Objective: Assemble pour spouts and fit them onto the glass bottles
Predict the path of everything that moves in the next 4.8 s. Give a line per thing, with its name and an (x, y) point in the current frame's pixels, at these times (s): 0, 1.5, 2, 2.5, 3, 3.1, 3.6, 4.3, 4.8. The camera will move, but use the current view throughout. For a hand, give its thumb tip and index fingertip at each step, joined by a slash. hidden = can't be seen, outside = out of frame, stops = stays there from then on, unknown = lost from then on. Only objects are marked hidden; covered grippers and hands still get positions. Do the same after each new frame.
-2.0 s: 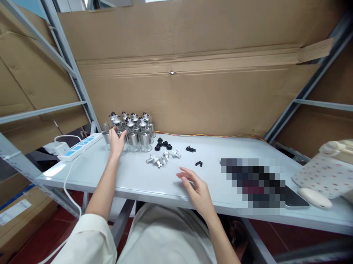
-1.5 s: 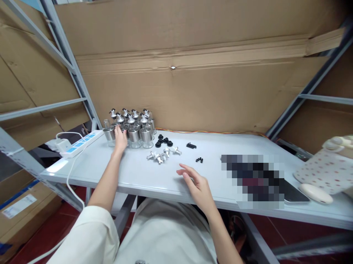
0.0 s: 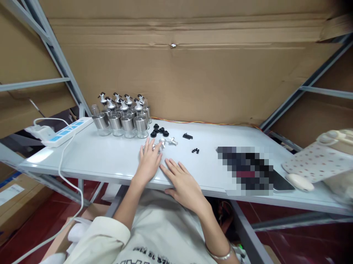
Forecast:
small black spout tip cap: hidden hidden hidden hidden (202, 158) (202, 158) (196, 160) (189, 160) (187, 158)
left hand: (161, 154)/(164, 144) (183, 172)/(182, 161) (183, 171)/(188, 163) (184, 174)/(189, 166) (184, 175)/(189, 167) (185, 175)/(189, 167) (183, 174)/(189, 167) (182, 174)/(190, 169) (180, 173)/(191, 168)
right hand: (168, 189)/(160, 165) (185, 163)/(187, 161) (188, 165)/(184, 162) (194, 160)/(198, 151) (199, 160)/(202, 154) (202, 160)/(201, 156) (198, 162)/(194, 161) (190, 163)/(188, 163) (190, 159)/(185, 160)

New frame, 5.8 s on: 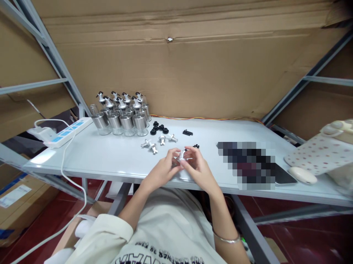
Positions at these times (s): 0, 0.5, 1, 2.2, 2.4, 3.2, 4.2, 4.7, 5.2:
small black spout tip cap: (185, 150) (188, 153) (188, 155) (185, 149) (184, 148) (189, 147) (191, 147) (190, 149) (195, 154)
black ribbed stopper: hidden hidden hidden hidden hidden hidden (181, 155) (177, 162) (175, 160)
left hand: (182, 167)/(182, 151) (183, 171)/(184, 154) (184, 173)/(186, 156) (180, 165)/(181, 148) (180, 165)/(180, 148) (164, 127)/(168, 123) (179, 157)/(177, 153) (176, 163)/(171, 162) (175, 163)/(167, 161)
right hand: (183, 160)/(186, 148) (181, 164)/(190, 157) (182, 166)/(189, 162) (186, 158)/(184, 157) (184, 159)/(183, 158) (185, 159)/(188, 157) (187, 159)/(190, 157) (187, 160)/(190, 157) (186, 161)/(190, 162)

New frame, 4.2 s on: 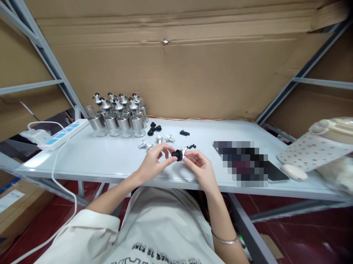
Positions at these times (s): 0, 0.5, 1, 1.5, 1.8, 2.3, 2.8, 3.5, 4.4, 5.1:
silver pour spout body: (184, 153) (182, 154) (184, 156) (185, 154) (183, 158) (182, 160) (180, 161) (180, 166) (177, 159) (176, 159)
small black spout tip cap: (188, 147) (187, 149) (192, 153) (191, 150) (191, 158) (189, 161) (188, 162) hidden hidden hidden
black ribbed stopper: (178, 155) (174, 162) (172, 160) (171, 158) (173, 160) (174, 160) (172, 160) (174, 165) stops
left hand: (176, 157)/(174, 153) (173, 163)/(168, 162) (172, 163)/(164, 162) (169, 158)/(167, 159) (170, 160)/(169, 160) (172, 162)/(170, 159) (172, 165)/(172, 159) (173, 167)/(176, 164) (171, 162)/(177, 158) (175, 168)/(173, 160)
right hand: (184, 159)/(187, 157) (184, 160)/(186, 157) (183, 161)/(187, 161) (184, 159)/(191, 148) (181, 162)/(188, 155) (180, 164)/(183, 157) (181, 164)/(180, 160) (180, 169)/(182, 167) (178, 164)/(175, 157) (176, 168)/(173, 161)

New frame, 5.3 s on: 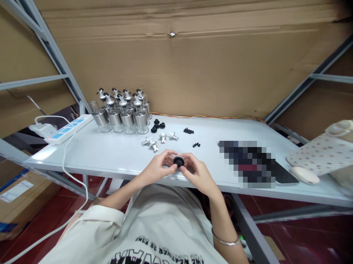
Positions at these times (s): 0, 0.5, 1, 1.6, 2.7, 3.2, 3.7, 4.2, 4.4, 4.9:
silver pour spout body: (179, 157) (178, 172) (178, 174) (178, 174) (176, 158) stops
left hand: (178, 168)/(178, 157) (176, 171)/(174, 165) (175, 172)/(174, 166) (175, 171)/(174, 165) (179, 168)/(180, 160) (177, 166)/(180, 158) (174, 166)/(179, 159) (175, 167)/(181, 161) stops
right hand: (181, 167)/(178, 159) (181, 172)/(178, 165) (181, 172)/(176, 165) (181, 171)/(177, 164) (181, 162)/(177, 159) (187, 156)/(183, 156) (191, 128)/(188, 127) (189, 129)/(187, 129) (191, 129)/(188, 130) (194, 127)/(190, 127)

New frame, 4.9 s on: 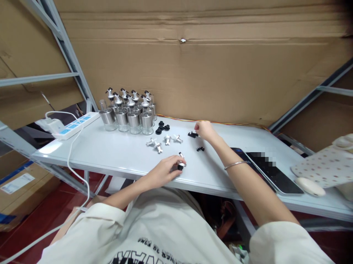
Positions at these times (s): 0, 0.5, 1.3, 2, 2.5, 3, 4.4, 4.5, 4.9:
black spout lever: (196, 132) (195, 132) (193, 153) (186, 155) stops
left hand: (180, 172)/(186, 165) (180, 172)/(186, 166) (182, 168)/(184, 160) (183, 172)/(185, 157) (183, 173)/(184, 155) (184, 173)/(183, 154) (182, 168)/(185, 152) stops
right hand: (199, 131)/(195, 131) (199, 132)/(196, 133) (195, 157)/(191, 153) (189, 160)/(186, 160) (192, 157)/(193, 160) (189, 159)/(189, 162) (189, 160)/(189, 163) (190, 160)/(189, 163) (189, 161)/(186, 158)

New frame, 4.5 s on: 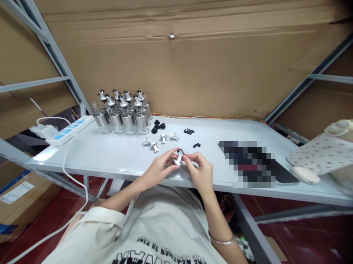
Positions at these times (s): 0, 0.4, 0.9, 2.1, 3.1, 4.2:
small black spout tip cap: (178, 150) (177, 152) (177, 152) (176, 150) (173, 144) (173, 147)
black spout lever: (181, 152) (181, 152) (181, 152) (180, 152) (178, 146) (175, 148)
right hand: (185, 157)/(184, 160) (184, 158)/(181, 155) (185, 157)/(182, 155) (178, 165)/(180, 156) stops

